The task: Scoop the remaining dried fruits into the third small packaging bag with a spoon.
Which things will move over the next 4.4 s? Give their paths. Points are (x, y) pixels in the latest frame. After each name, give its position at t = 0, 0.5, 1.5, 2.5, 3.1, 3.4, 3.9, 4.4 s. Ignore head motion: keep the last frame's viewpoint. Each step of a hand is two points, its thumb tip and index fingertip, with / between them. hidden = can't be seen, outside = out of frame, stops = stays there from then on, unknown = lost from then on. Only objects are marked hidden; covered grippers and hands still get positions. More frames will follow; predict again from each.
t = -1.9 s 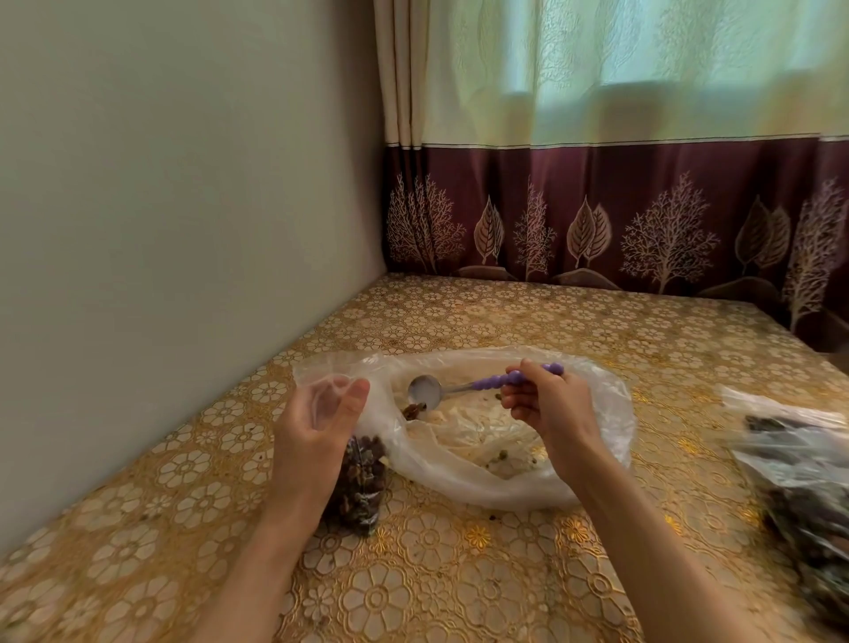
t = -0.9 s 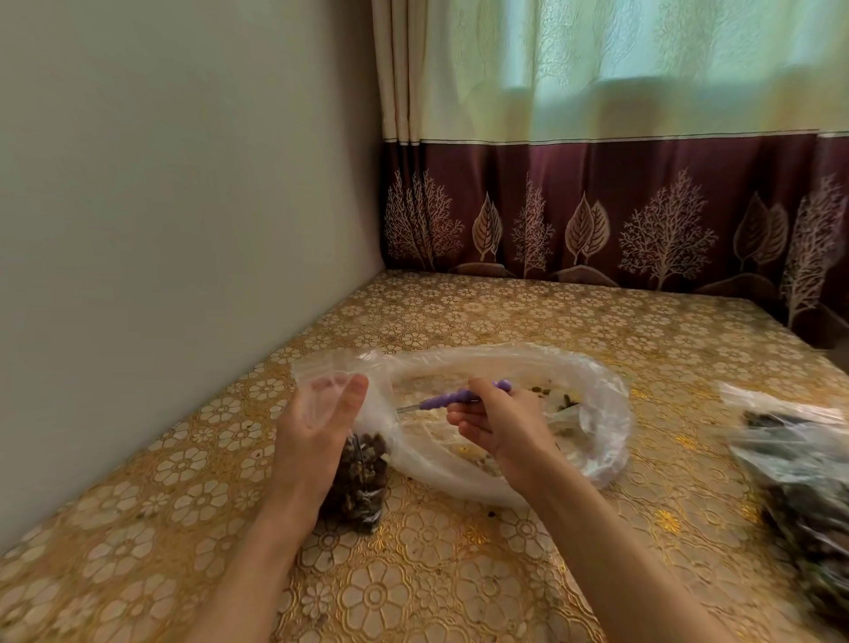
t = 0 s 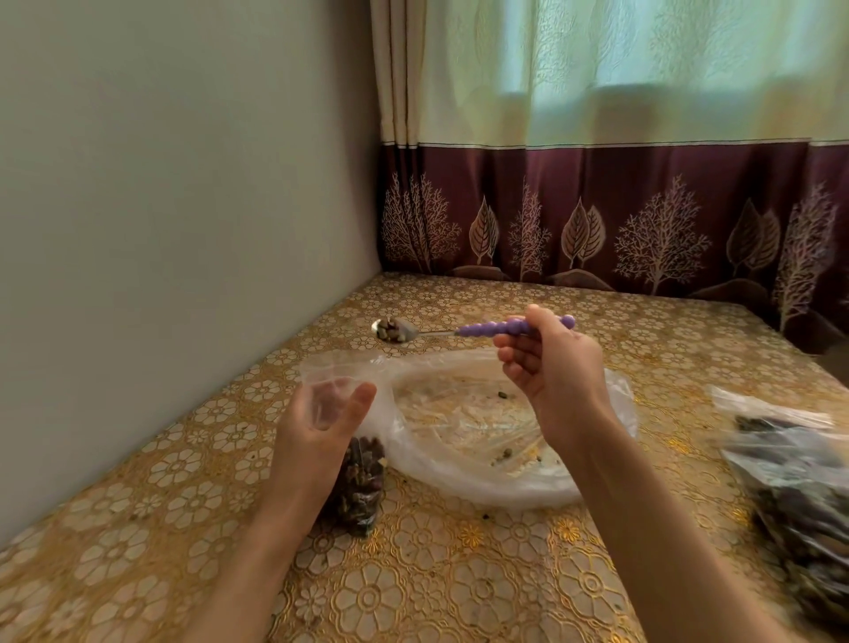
metal spoon with purple handle: (467, 330) (431, 324) (632, 412) (658, 419) (636, 419) (591, 377) (528, 374) (663, 448)
small zip bag partly filled with dried fruits: (353, 448) (352, 448) (393, 480) (402, 484) (395, 484) (395, 485) (389, 480) (396, 487)
left hand: (370, 391)/(357, 380) (371, 392)/(355, 376) (406, 408)/(427, 396) (425, 419)/(418, 416) (411, 421)/(414, 400) (416, 436)/(408, 397) (413, 443)/(403, 394) (446, 463)/(422, 412)
right hand: (523, 310)/(505, 327) (477, 303)/(462, 318) (659, 369)/(642, 402) (699, 392)/(669, 411) (689, 412)/(658, 424) (665, 359)/(631, 381) (597, 361)/(568, 365) (716, 406)/(675, 442)

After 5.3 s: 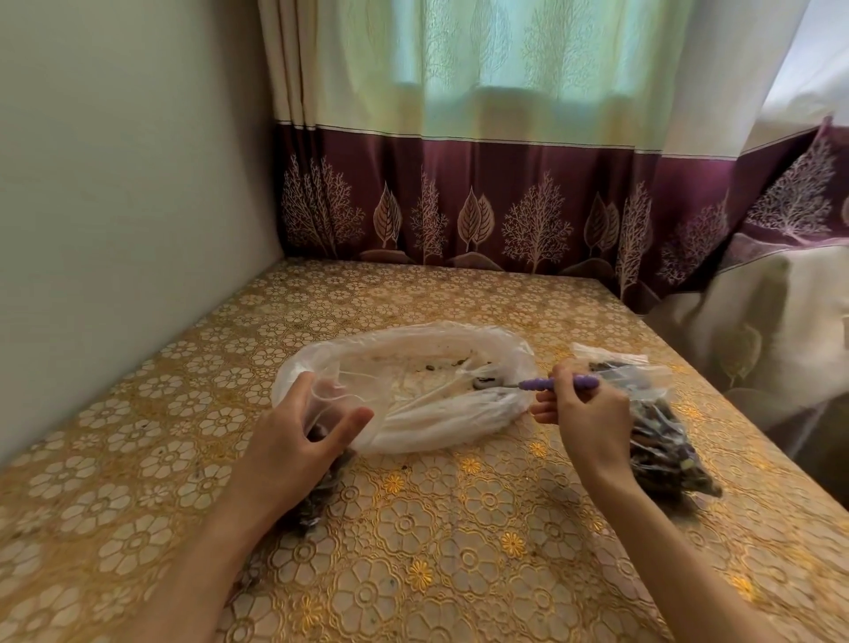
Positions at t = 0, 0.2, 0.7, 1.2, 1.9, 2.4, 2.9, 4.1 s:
metal spoon with purple handle: (531, 384) (531, 391) (517, 366) (429, 365) (557, 422) (550, 420) (579, 410) (628, 411)
small zip bag partly filled with dried fruits: (326, 448) (329, 448) (329, 451) (319, 449) (281, 421) (259, 397) stops
large translucent plastic bag: (409, 387) (409, 387) (409, 387) (409, 387) (409, 387) (415, 379) (446, 367) (482, 380)
left hand: (369, 419)/(345, 388) (377, 415)/(345, 393) (368, 419)/(342, 381) (363, 412)/(335, 378) (304, 367)/(279, 352) (280, 351)/(252, 339) (357, 336)/(358, 318) (470, 445)/(449, 386)
right hand: (559, 360)/(532, 381) (565, 374)/(543, 390) (563, 350)/(541, 365) (476, 353)/(455, 351) (584, 329)/(563, 369) (510, 348)/(531, 358) (519, 365)/(536, 354) (560, 350)/(556, 309)

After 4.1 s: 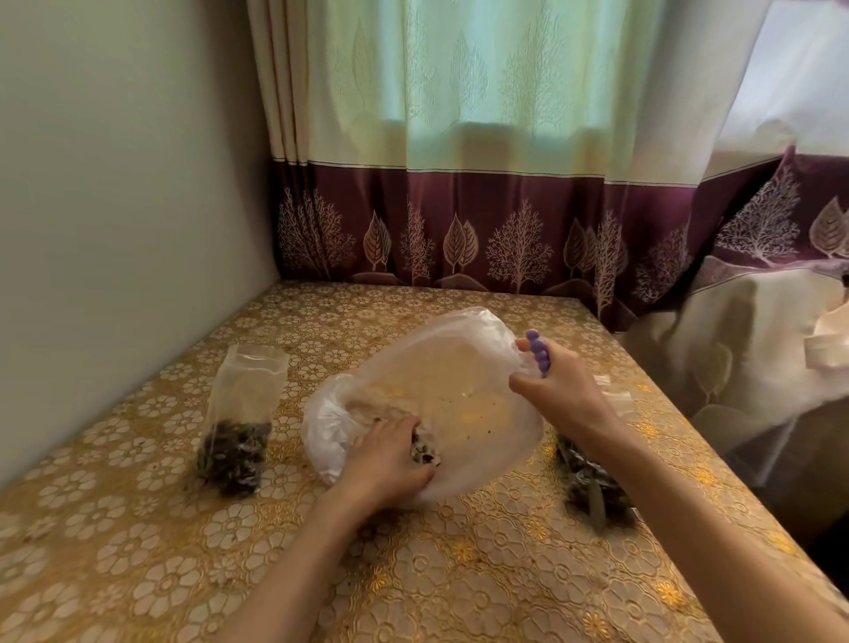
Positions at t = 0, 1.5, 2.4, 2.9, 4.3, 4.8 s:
metal spoon with purple handle: (568, 431) (433, 470) (486, 443) (462, 449) (508, 427) (480, 441)
large translucent plastic bag: (431, 404) (438, 421) (428, 418) (438, 421) (412, 440) (413, 441)
left hand: (435, 461)/(419, 406) (366, 353)/(385, 329) (319, 381)/(354, 343) (340, 378)/(362, 347) (413, 500)/(392, 427) (432, 496)/(401, 434)
right hand: (509, 376)/(509, 338) (396, 421)/(380, 407) (461, 392)/(444, 377) (420, 395)/(403, 380) (521, 394)/(501, 427) (500, 404)/(477, 444)

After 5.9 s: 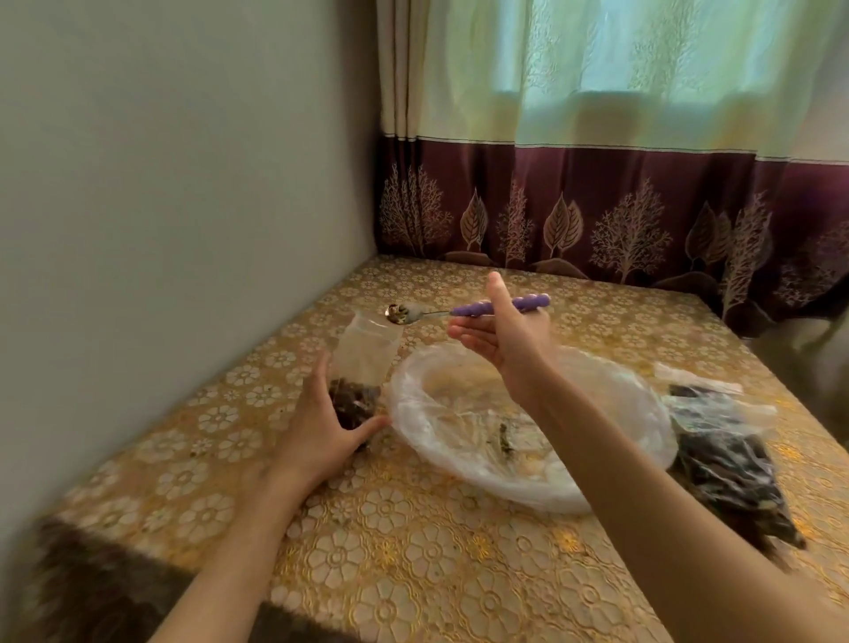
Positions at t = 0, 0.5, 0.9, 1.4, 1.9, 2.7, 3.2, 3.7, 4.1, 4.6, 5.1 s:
metal spoon with purple handle: (462, 312) (491, 315) (569, 384) (573, 412) (574, 435) (573, 429) (549, 425) (557, 435) (560, 435) (558, 393) (445, 294)
left hand: (395, 420)/(329, 342) (377, 405)/(322, 342) (502, 414)/(486, 385) (523, 479)/(483, 409) (532, 487)/(482, 409) (516, 474)/(475, 392) (491, 478)/(483, 393) (476, 467)/(478, 455) (482, 440)/(477, 439) (471, 409)/(467, 390) (370, 408)/(314, 338)
right hand: (489, 271)/(456, 313) (514, 285)/(489, 308) (593, 348)/(568, 375) (593, 376)/(568, 405) (590, 390)/(572, 431) (598, 382)/(574, 430) (574, 390)/(547, 428) (582, 384)/(561, 429) (578, 388)/(560, 438) (593, 353)/(558, 392) (463, 261)/(439, 298)

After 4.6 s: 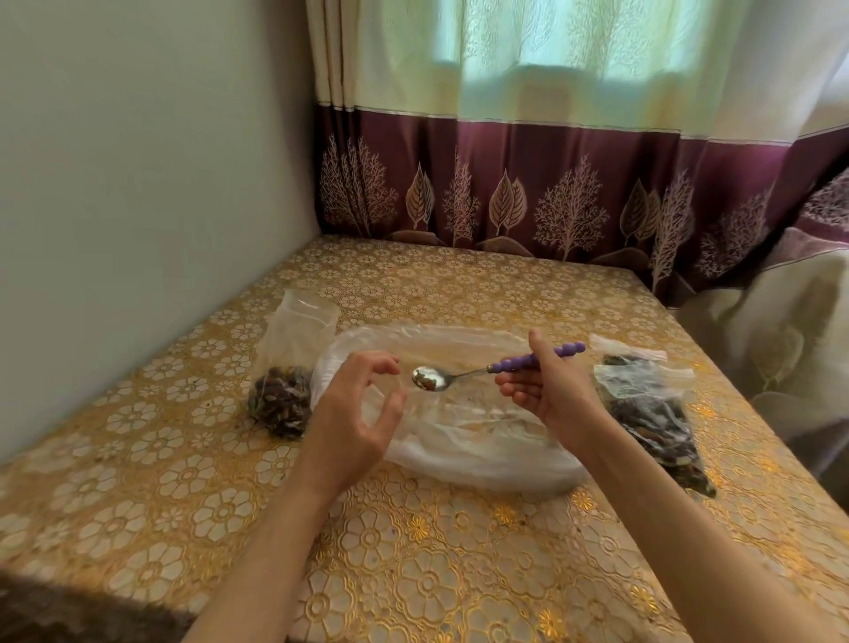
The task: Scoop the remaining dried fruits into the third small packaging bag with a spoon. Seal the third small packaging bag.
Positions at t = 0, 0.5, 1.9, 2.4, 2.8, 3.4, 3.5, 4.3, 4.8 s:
metal spoon with purple handle: (497, 367) (367, 267) (444, 415) (443, 356) (475, 373) stops
small zip bag partly filled with dried fruits: (292, 365) (288, 363) (376, 362) (410, 322) (448, 364) (445, 399) (448, 396) (477, 412) (482, 415)
large translucent plastic bag: (454, 404) (454, 404) (477, 398) (465, 341) stops
left hand: (408, 388)/(405, 369) (303, 393)/(240, 322) (406, 412)/(369, 353) (447, 367)/(401, 322) (488, 404)/(452, 332) (466, 392)/(446, 364) (471, 395)/(444, 353) (445, 361)/(446, 351) (447, 356)/(452, 352)
right hand: (530, 326)/(497, 366) (396, 234)/(372, 274) (445, 455)/(440, 418) (447, 376)/(441, 360) (486, 377)/(465, 375) (460, 406)/(455, 385) (462, 405)/(457, 381) (506, 361)/(490, 356) (525, 360)/(510, 354)

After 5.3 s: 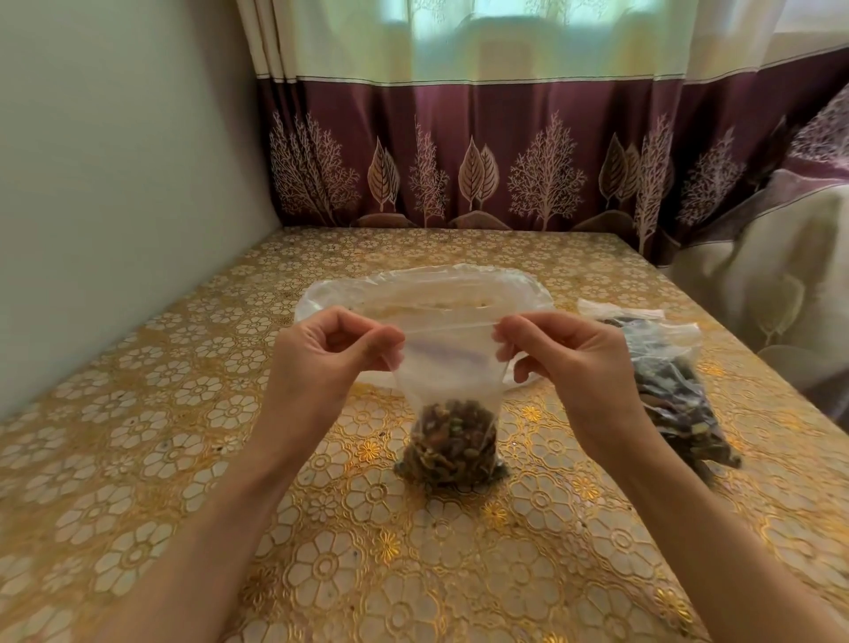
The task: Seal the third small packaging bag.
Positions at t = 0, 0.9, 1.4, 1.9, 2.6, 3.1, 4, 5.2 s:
small zip bag partly filled with dried fruits: (451, 400) (452, 400) (454, 402) (455, 402) (455, 408) (455, 409) (454, 419) (455, 408)
left hand: (402, 333)/(393, 336) (390, 338)/(395, 338) (401, 338)/(415, 336) (411, 339)/(411, 346) (425, 351)/(435, 355) (439, 358)/(433, 366) (449, 368)/(450, 361) (412, 353)/(408, 357)
right hand: (509, 322)/(494, 323) (491, 328)/(487, 335) (485, 329)/(477, 334) (480, 332)/(478, 334) (469, 343)/(468, 342) (464, 352)/(463, 352) (448, 364)/(445, 360) (497, 339)/(486, 344)

